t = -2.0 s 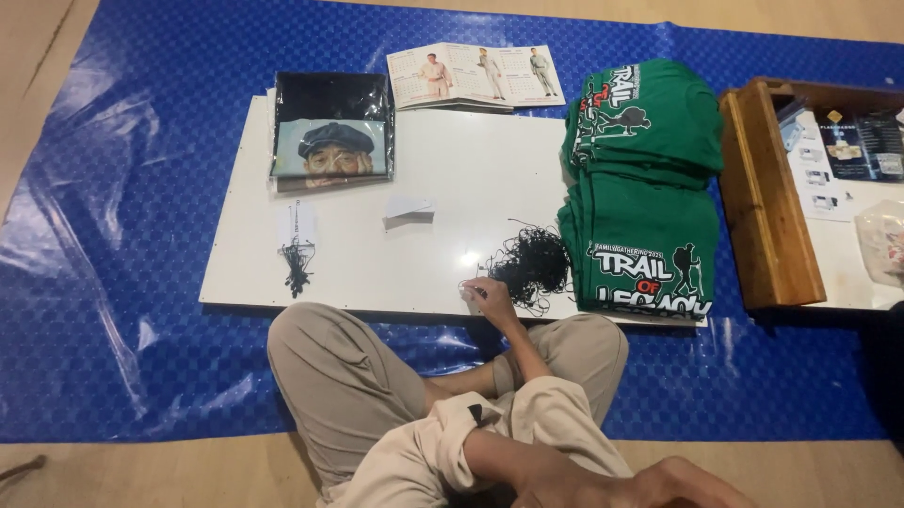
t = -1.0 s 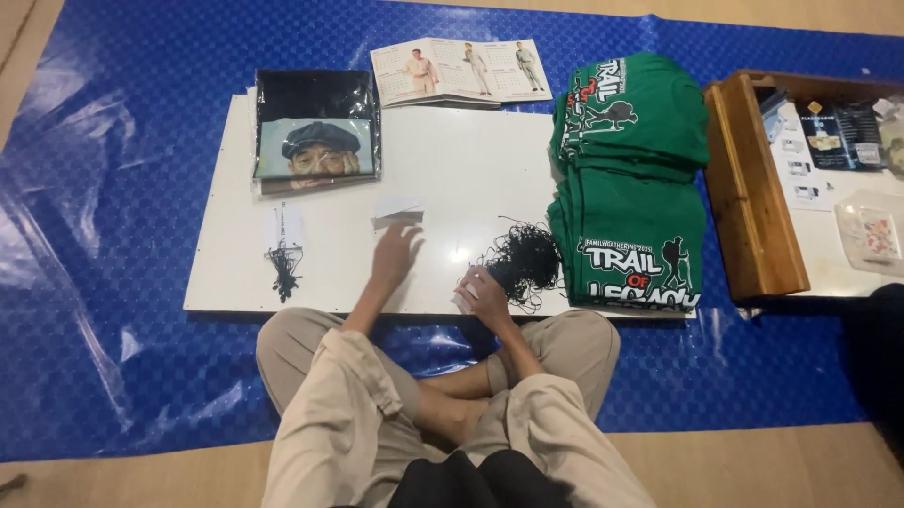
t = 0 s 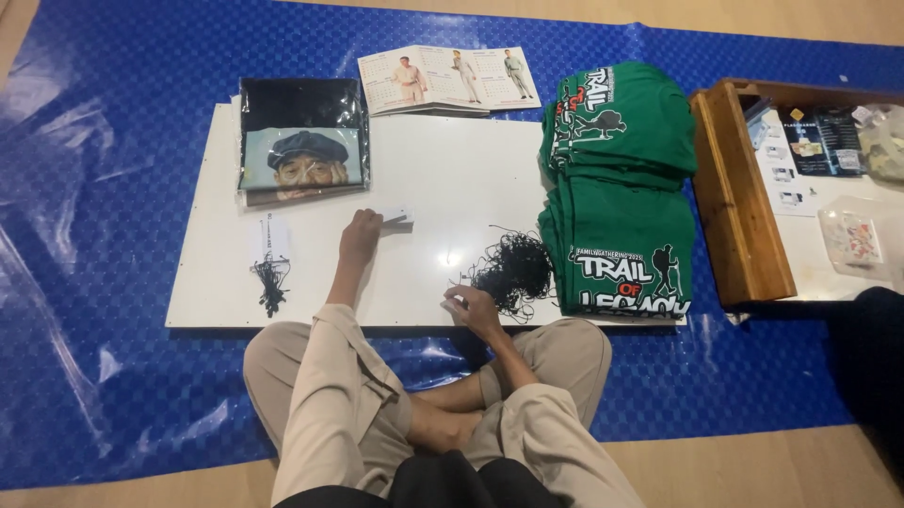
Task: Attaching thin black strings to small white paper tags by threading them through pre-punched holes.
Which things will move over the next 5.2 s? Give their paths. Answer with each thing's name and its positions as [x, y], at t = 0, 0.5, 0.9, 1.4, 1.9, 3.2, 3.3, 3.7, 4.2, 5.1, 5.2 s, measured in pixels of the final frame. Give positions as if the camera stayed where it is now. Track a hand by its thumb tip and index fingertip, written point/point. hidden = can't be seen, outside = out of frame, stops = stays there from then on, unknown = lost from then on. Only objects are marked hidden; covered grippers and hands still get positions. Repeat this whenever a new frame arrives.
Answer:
small white paper tag: [387, 216] [393, 278] [433, 321] [435, 325] [438, 325] [394, 300] [397, 301] [414, 308] [425, 315] stops
thin black string: hidden hidden [447, 302] [445, 304] [440, 301] [438, 278] [440, 279] [441, 294] [440, 302] stops
left hand: [370, 231]/[376, 223] [398, 290]/[385, 265] [435, 316]/[438, 292] [438, 321]/[439, 296] [438, 308]/[441, 301] [393, 273]/[395, 276] [393, 273]/[397, 277] [409, 284]/[406, 289] [434, 298]/[430, 298] stops
right hand: [446, 301]/[443, 295] [447, 292]/[446, 292] [442, 302]/[444, 301] [444, 302]/[444, 300] [442, 303]/[443, 302] [473, 280]/[477, 278] [470, 283]/[476, 280] [468, 285]/[467, 279] [451, 296]/[451, 292] [445, 299]/[444, 297] [443, 299]/[444, 296]

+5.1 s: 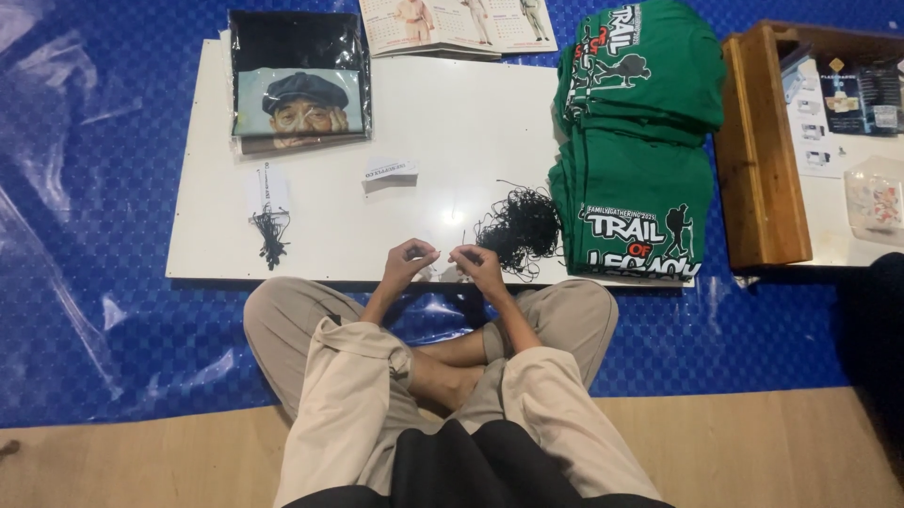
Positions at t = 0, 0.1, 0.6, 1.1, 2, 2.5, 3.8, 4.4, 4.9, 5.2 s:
small white paper tag: [427, 268] [426, 268] [430, 256] [427, 263] [441, 265] [454, 275] [445, 278] stops
left hand: [440, 255]/[434, 248] [440, 254]/[433, 246] [436, 247]/[430, 243] [417, 237]/[411, 235] [406, 231]/[400, 229] [439, 259]/[439, 246] [446, 262]/[441, 257] [447, 267]/[444, 257] [444, 255]/[440, 252] [430, 242]/[429, 240]
right hand: [450, 253]/[450, 251] [448, 253]/[449, 251] [430, 283]/[439, 265] [441, 263]/[441, 261] [469, 246]/[471, 239] [460, 250]/[457, 244] [446, 261]/[448, 254] [444, 261]/[445, 257] [442, 273]/[438, 253] [438, 271]/[438, 264]

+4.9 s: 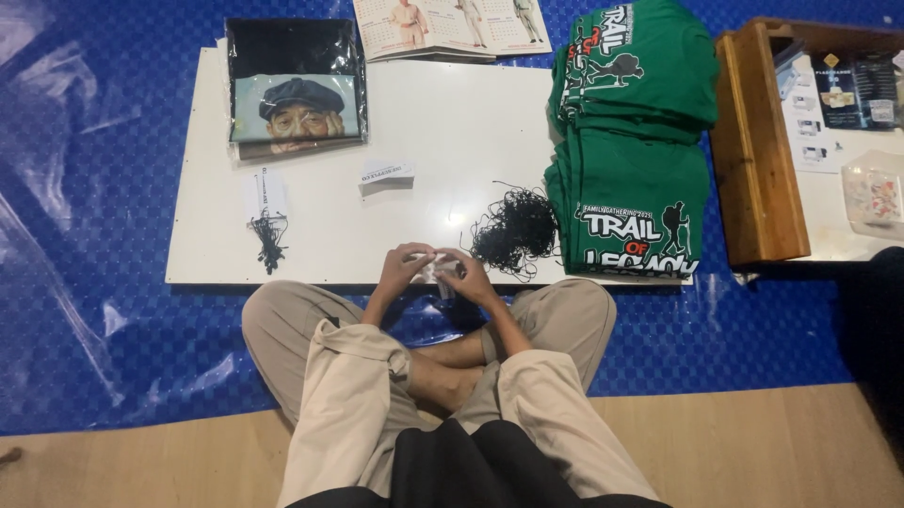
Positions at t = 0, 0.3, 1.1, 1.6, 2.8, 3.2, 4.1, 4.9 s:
small white paper tag: [444, 282] [439, 282] [389, 252] [255, 188] [266, 198] stops
thin black string: [438, 255] [430, 257] [358, 225] hidden [271, 232] hidden hidden hidden
left hand: [440, 256]/[436, 253] [425, 244]/[425, 242] [359, 217]/[348, 201] [253, 188]/[250, 181] [282, 233]/[281, 225] [363, 248]/[368, 240] [417, 273]/[422, 267] [420, 272]/[421, 267]
right hand: [438, 274]/[434, 254] [434, 272]/[434, 266] [429, 282]/[424, 276] [430, 281]/[425, 275] [443, 265]/[440, 262] [509, 236]/[510, 229] [517, 242]/[520, 241] [508, 236]/[519, 239]

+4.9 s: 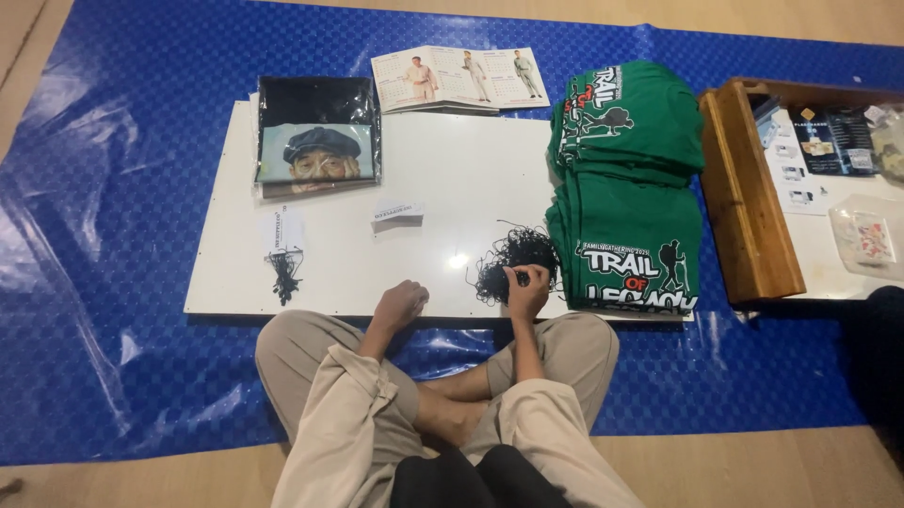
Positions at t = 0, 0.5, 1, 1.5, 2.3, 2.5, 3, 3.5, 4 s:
thin black string: hidden hidden hidden hidden [470, 288] [444, 296] [436, 298] [429, 276] [430, 272]
left hand: [423, 303]/[425, 298] [422, 303]/[425, 297] [421, 302]/[424, 297] [420, 302]/[422, 297] [433, 302]/[436, 283] [437, 302]/[437, 288] [433, 298]/[430, 291] [402, 263]/[401, 266] [367, 252]/[370, 253]
right hand: [508, 268]/[517, 271] [525, 264]/[530, 272] [527, 269]/[531, 266] [533, 262]/[534, 259] [459, 284]/[458, 281] [442, 295]/[440, 292] [438, 298]/[436, 294] [451, 289]/[449, 285] [482, 276]/[480, 271]

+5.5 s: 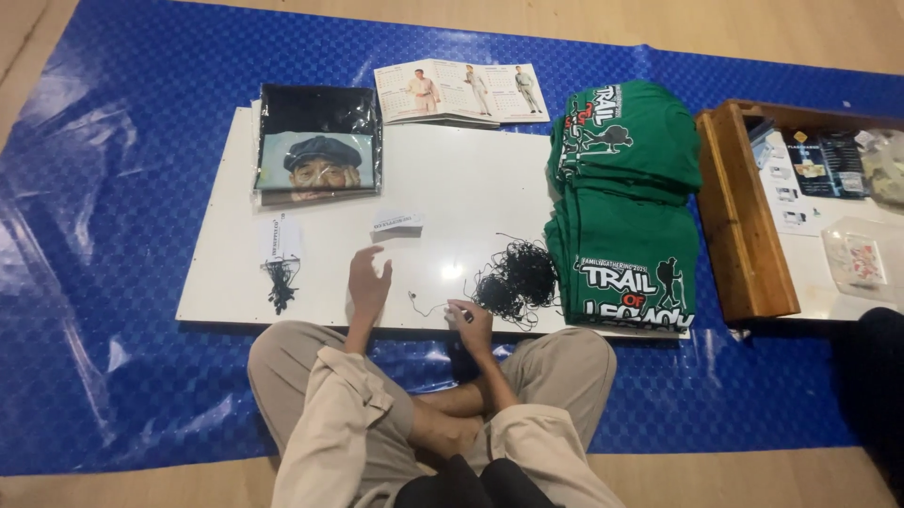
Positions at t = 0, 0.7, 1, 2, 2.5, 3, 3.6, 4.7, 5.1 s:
small white paper tag: [395, 222] [401, 220] [394, 220] [428, 297] [411, 302] [419, 301] [435, 314] stops
thin black string: [427, 310] [430, 308] [431, 307] [443, 314] [439, 312] [443, 310] [444, 304] stops
left hand: [387, 261]/[380, 248] [380, 232]/[388, 224] [382, 236]/[387, 223] [418, 278]/[415, 276] [408, 273]/[410, 274] [425, 286]/[424, 287] [444, 303]/[441, 297] stops

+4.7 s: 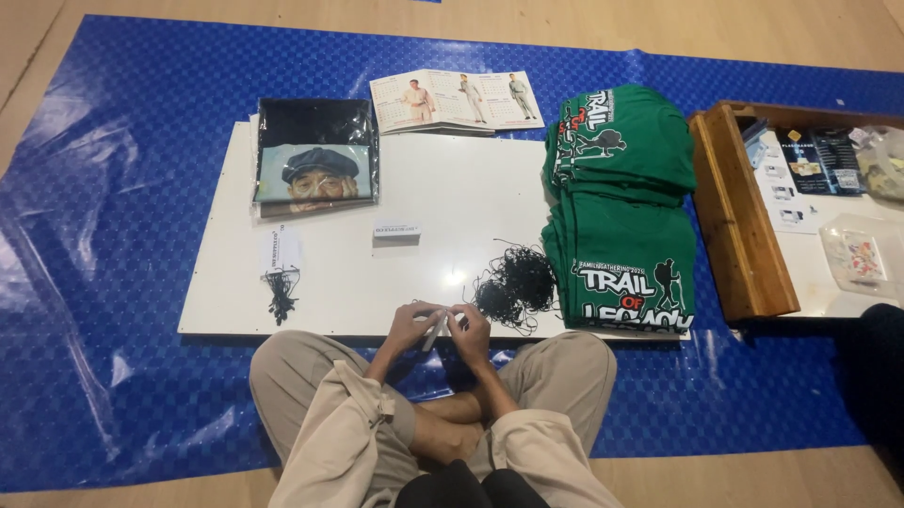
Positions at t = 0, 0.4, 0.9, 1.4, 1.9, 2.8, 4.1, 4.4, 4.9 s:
small white paper tag: [434, 332] [435, 327] [434, 319] [432, 317] [419, 302] [405, 300] [435, 294] [432, 294] [441, 303]
thin black string: [448, 312] [445, 311] [438, 307] [432, 300] [430, 297] [442, 293] [442, 289] [440, 290] [452, 296]
left hand: [443, 311]/[444, 306] [445, 311]/[443, 306] [436, 300]/[432, 299] [413, 287]/[413, 287] [394, 279]/[396, 280] [384, 277]/[388, 278] [405, 287]/[402, 286] [404, 286]/[403, 287] [431, 295]/[430, 297]
right hand: [446, 312]/[448, 311] [446, 312]/[446, 310] [441, 314]/[442, 311] [446, 313]/[445, 311] [454, 310]/[452, 306] [473, 300]/[471, 295] [471, 300]/[471, 288] stops

